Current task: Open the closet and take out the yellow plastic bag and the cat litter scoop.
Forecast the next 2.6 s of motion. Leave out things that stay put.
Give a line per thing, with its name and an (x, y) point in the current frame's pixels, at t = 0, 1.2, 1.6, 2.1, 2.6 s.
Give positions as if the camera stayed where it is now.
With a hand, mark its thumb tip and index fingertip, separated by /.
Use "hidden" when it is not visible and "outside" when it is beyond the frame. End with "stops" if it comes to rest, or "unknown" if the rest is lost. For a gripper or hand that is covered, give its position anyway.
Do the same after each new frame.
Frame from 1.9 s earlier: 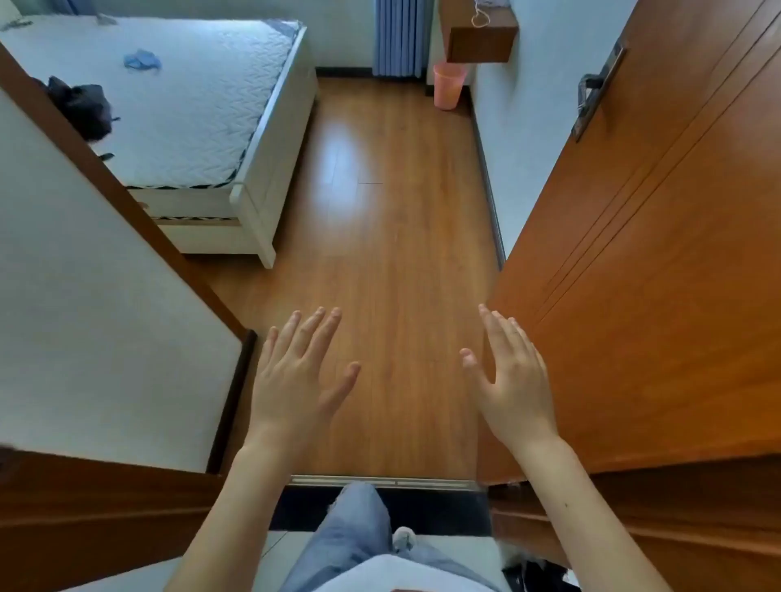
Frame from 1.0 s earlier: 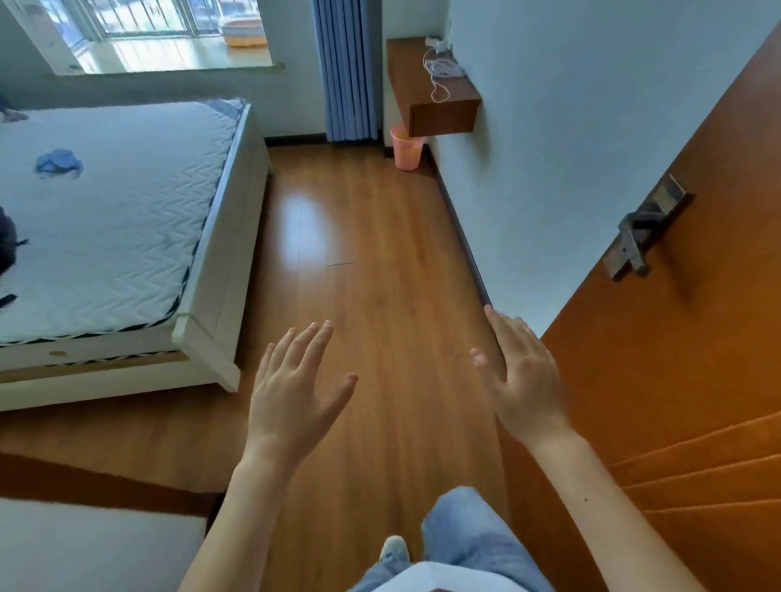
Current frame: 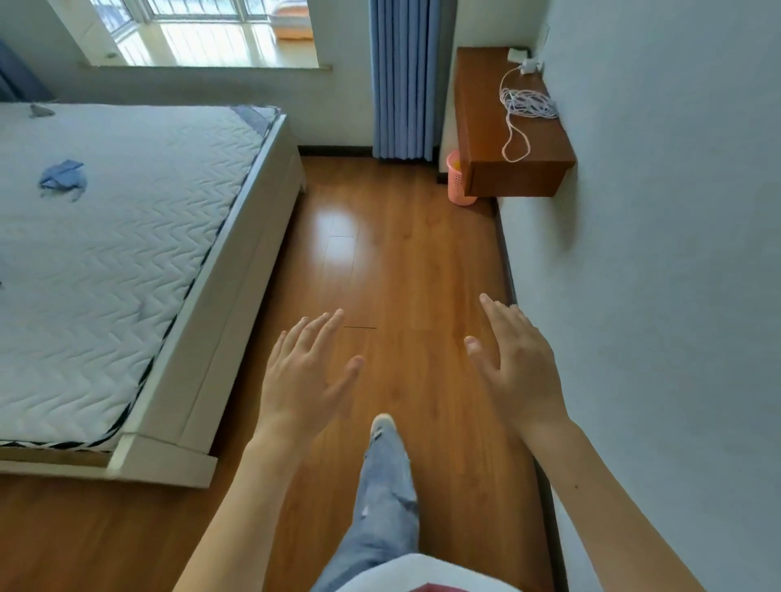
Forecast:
left hand: (358, 353)/(339, 308) (197, 118)/(167, 120) (146, 170)/(108, 184) outside outside
right hand: (471, 334)/(482, 296) (225, 90)/(206, 74) (142, 136)/(108, 140) outside outside

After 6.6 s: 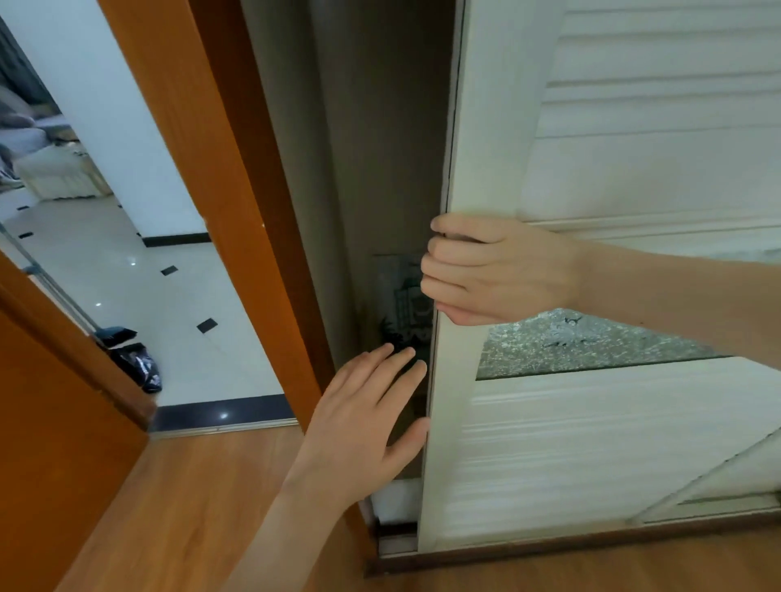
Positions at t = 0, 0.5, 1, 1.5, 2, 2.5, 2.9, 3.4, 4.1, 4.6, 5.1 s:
white sliding closet door: hidden (731, 287) outside outside outside outside outside outside (693, 462) stops
left hand: (426, 412)/(420, 365) (478, 327)/(475, 289) (520, 321)/(512, 291) (594, 313)/(580, 287) (635, 321)/(616, 299) (666, 323)/(644, 300) (668, 327)/(648, 300) (581, 357)/(570, 325) (437, 366)/(420, 328) (415, 368)/(393, 341) (415, 373)/(397, 349)

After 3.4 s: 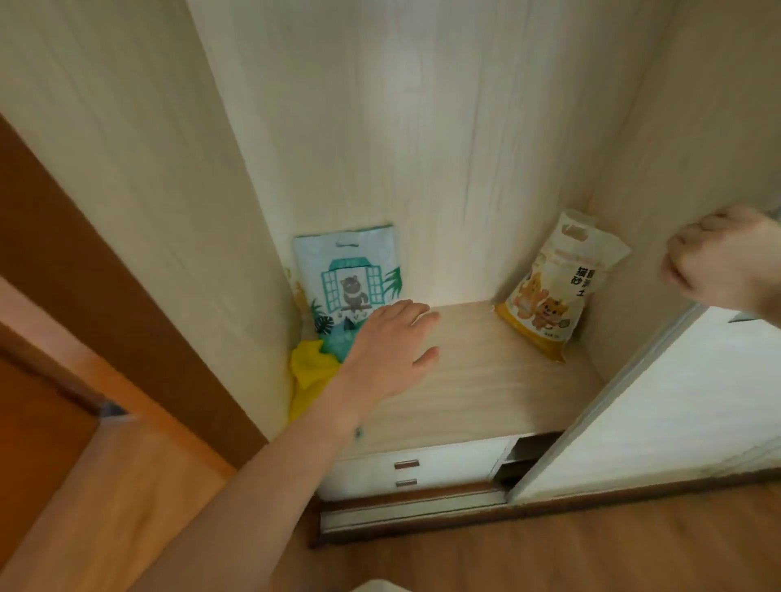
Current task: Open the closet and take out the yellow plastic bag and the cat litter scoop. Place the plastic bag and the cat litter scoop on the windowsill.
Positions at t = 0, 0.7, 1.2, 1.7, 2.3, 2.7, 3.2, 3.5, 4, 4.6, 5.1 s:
white sliding closet door: (683, 397) (604, 438) (604, 438) (604, 438) hidden hidden hidden hidden hidden hidden hidden
yellow plastic bag: (310, 372) (310, 372) (310, 372) (310, 372) (313, 355) (320, 375) (323, 382) (319, 377) (319, 337) (340, 381) (273, 557)
gray-blue cat litter scoop: (358, 403) (358, 403) (358, 403) (358, 403) (358, 403) (354, 390) (349, 390) (350, 376) (347, 310) (347, 312) (232, 445)
left hand: (436, 345)/(434, 311) (317, 356)/(302, 316) (309, 356)/(291, 329) (316, 360)/(302, 337) (324, 365)/(299, 341) (334, 386)/(317, 360) (313, 386)/(312, 375) (310, 378)/(309, 369) (310, 339)/(309, 338) (329, 388)/(317, 381) (254, 562)/(245, 564)
right hand: (669, 241)/(703, 256) (387, 319)/(393, 294) (354, 319)/(364, 299) (360, 334)/(365, 315) (356, 396)/(366, 394) (353, 403)/(367, 388) (359, 399)/(363, 391) (359, 381)/(364, 380) (347, 325)/(344, 334) (338, 354)/(338, 349) (258, 527)/(242, 491)

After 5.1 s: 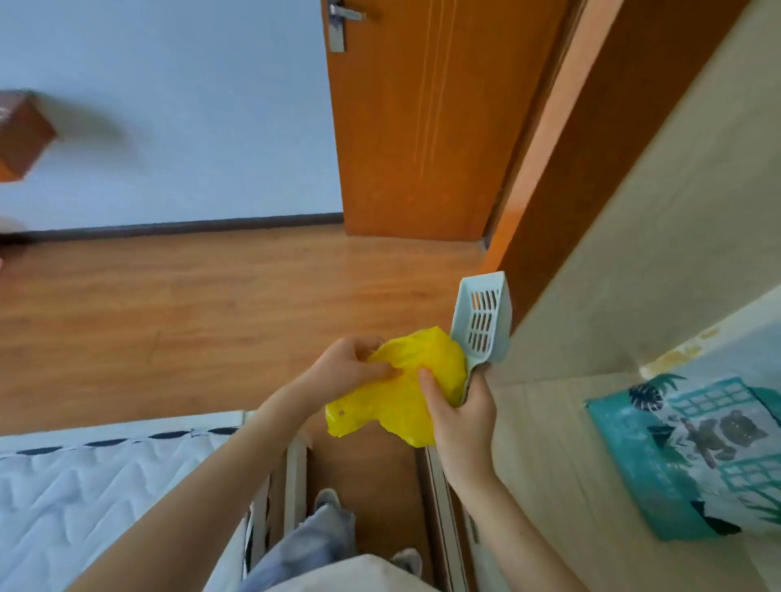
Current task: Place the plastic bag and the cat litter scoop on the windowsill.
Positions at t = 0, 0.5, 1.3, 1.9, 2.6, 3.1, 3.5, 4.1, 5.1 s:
yellow plastic bag: (400, 386) (246, 282) (165, 184) (78, 166) outside outside outside outside outside
gray-blue cat litter scoop: (481, 325) (295, 214) (177, 126) (64, 111) outside outside outside outside outside
left hand: (397, 370)/(395, 363) (220, 277)/(225, 280) (131, 188)/(136, 198) (35, 169)/(51, 175) outside outside outside outside outside
right hand: (419, 365)/(445, 344) (264, 258)/(270, 251) (168, 163)/(173, 158) (70, 144)/(77, 154) outside outside outside outside outside

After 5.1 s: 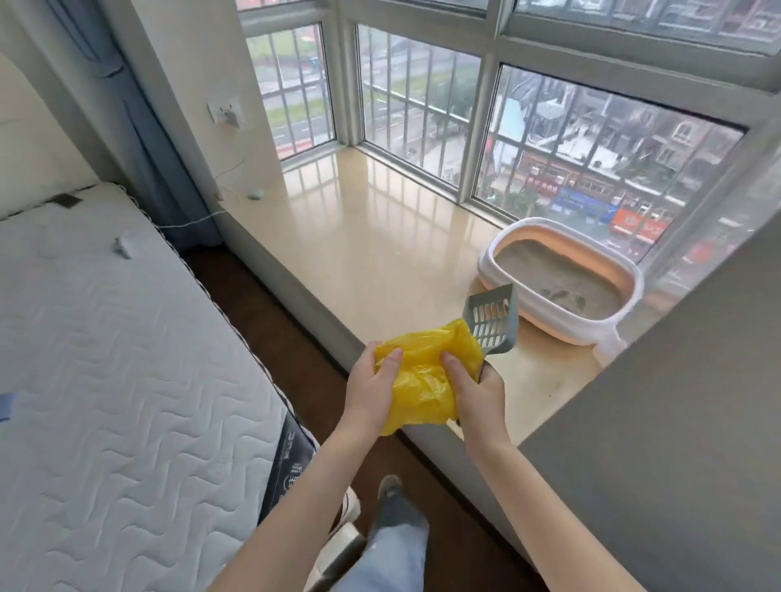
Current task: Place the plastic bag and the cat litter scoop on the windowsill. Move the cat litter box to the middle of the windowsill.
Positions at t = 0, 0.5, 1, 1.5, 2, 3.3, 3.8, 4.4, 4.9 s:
yellow plastic bag: (422, 376) (413, 263) (399, 239) (364, 208) (362, 200) (329, 243) (335, 245) (333, 231) (325, 224)
gray-blue cat litter scoop: (491, 323) (461, 211) (440, 191) (401, 171) (398, 167) (346, 222) (340, 230) (338, 220) (334, 220)
left hand: (398, 348)/(405, 351) (385, 217)/(392, 222) (374, 191)/(378, 199) (333, 157)/(337, 166) (337, 145)/(340, 151) (320, 213)/(322, 208) (321, 218)/(320, 215) (324, 203)/(326, 193) (366, 188)/(370, 181)
right hand: (443, 352)/(446, 351) (424, 217)/(427, 216) (408, 189)/(410, 192) (359, 158)/(362, 166) (357, 154)/(361, 162) (339, 213)/(341, 219) (331, 220)/(335, 228) (332, 206)/(339, 213) (375, 190)/(384, 192)

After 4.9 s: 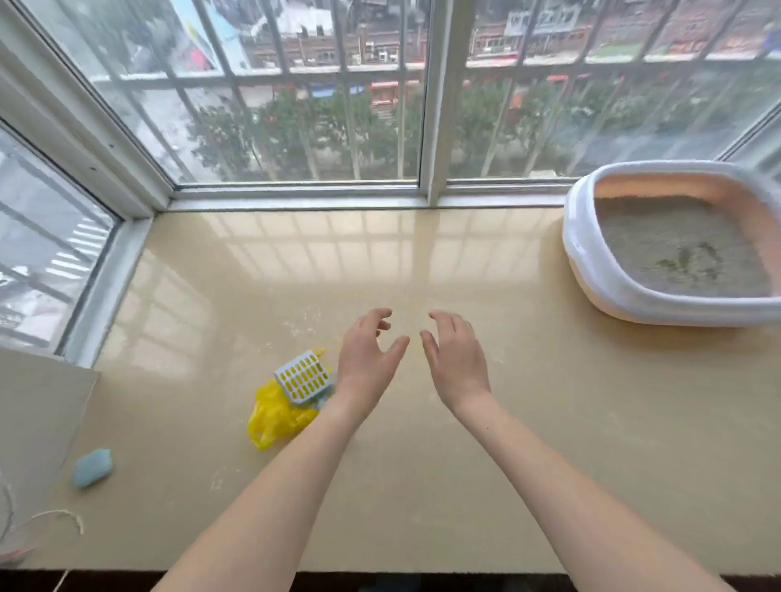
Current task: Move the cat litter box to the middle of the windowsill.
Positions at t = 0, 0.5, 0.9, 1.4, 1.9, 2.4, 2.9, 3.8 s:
orange and white cat litter box: (681, 244) (681, 244) (658, 244) (662, 245) (619, 247) (561, 261) (525, 290) (533, 322)
left hand: (406, 338)/(391, 313) (666, 303)/(653, 268) (652, 316)/(636, 293) (640, 321)/(620, 299) (596, 333)/(576, 312) (553, 361)/(528, 343) (556, 403)/(531, 390) (474, 396)/(448, 380)
right hand: (427, 330)/(432, 313) (668, 304)/(694, 264) (647, 312)/(657, 300) (641, 313)/(665, 311) (595, 325)/(615, 320) (549, 354)/(568, 345) (551, 401)/(556, 381) (468, 402)/(482, 396)

